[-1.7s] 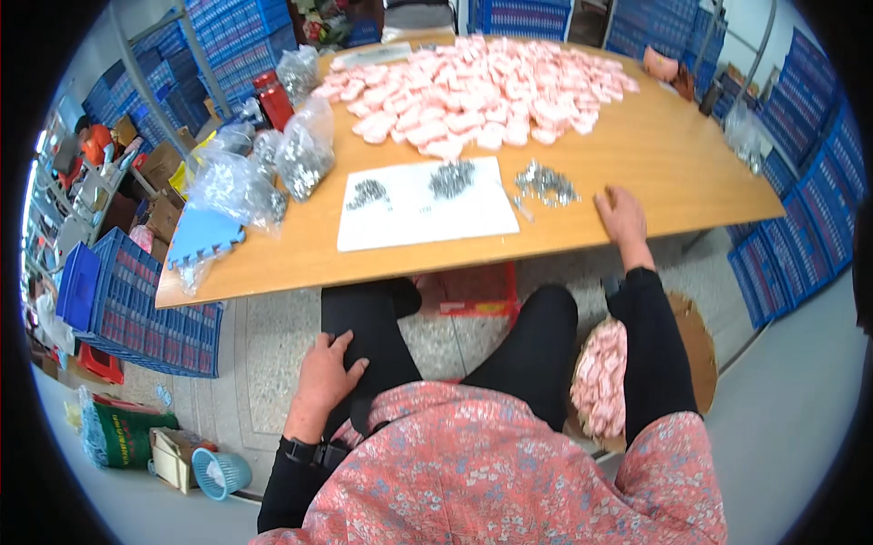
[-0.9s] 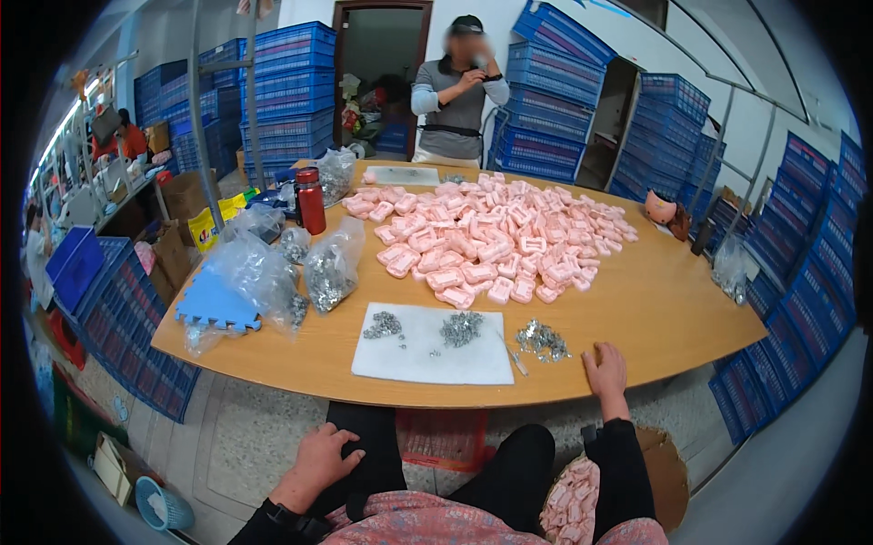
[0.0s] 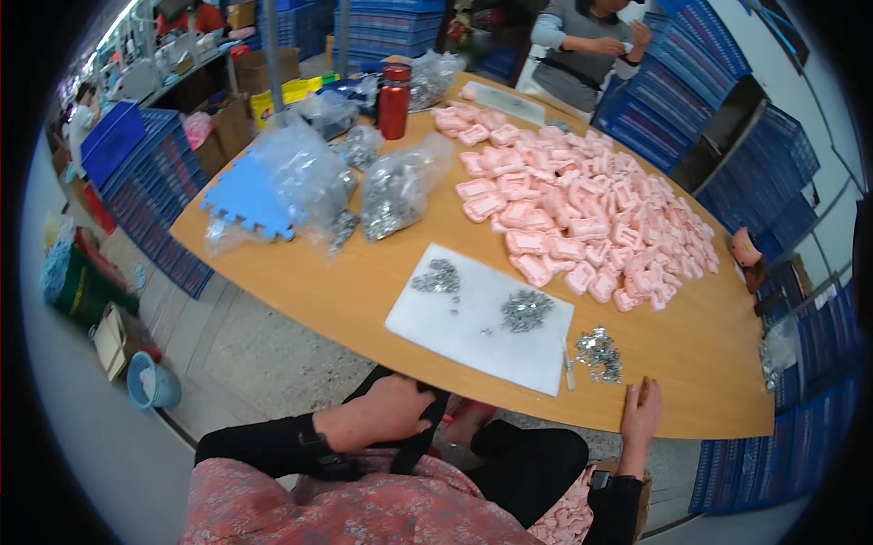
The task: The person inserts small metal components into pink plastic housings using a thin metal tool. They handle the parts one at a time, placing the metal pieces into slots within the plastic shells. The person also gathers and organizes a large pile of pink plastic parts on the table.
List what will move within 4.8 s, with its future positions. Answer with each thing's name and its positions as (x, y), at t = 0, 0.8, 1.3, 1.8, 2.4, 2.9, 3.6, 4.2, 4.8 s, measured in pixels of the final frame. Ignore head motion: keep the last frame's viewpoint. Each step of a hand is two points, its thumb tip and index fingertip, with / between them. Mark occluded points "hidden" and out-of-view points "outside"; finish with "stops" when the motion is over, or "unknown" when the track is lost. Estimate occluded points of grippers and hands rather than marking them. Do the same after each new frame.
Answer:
left hand: (426, 426)/(427, 401) (391, 419)/(376, 418) (389, 412)/(370, 421) (400, 413)/(379, 423) (393, 411)/(376, 422) (381, 409)/(365, 423) (402, 412)/(380, 424) (426, 410)/(413, 417) (497, 314)/(492, 308)

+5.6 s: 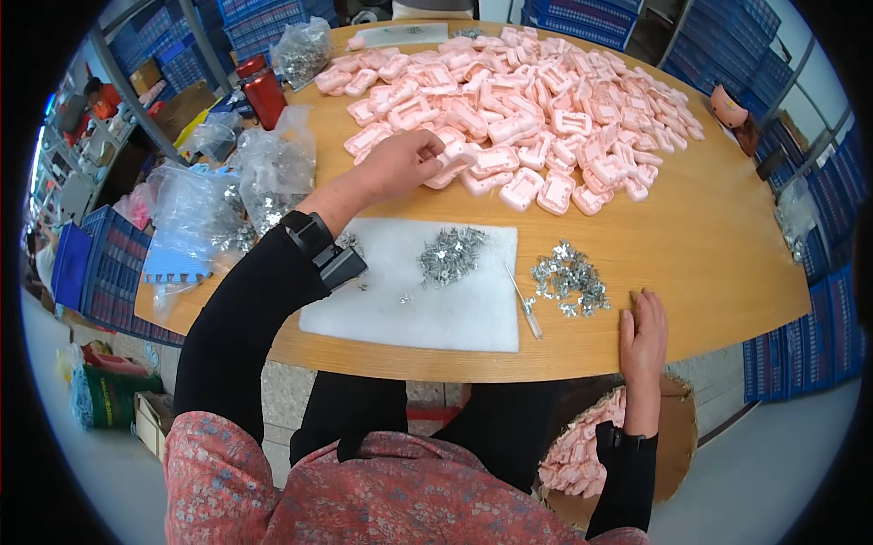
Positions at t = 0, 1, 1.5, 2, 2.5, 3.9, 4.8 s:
pink plastic housing: (447, 155) (436, 257) (445, 370) (364, 296) (354, 309) (357, 309) (367, 309)
left hand: (438, 166)/(436, 158) (416, 259)/(426, 243) (420, 367)/(447, 335) (326, 270)/(372, 238) (322, 270)/(378, 266) (356, 285)/(389, 273) (335, 262)/(398, 271)
right hand: (629, 314)/(641, 298) (640, 316)/(652, 299) (470, 358)/(475, 350) (405, 329)/(410, 315) (437, 311)/(440, 299) (544, 308)/(549, 297) (536, 317)/(535, 300)

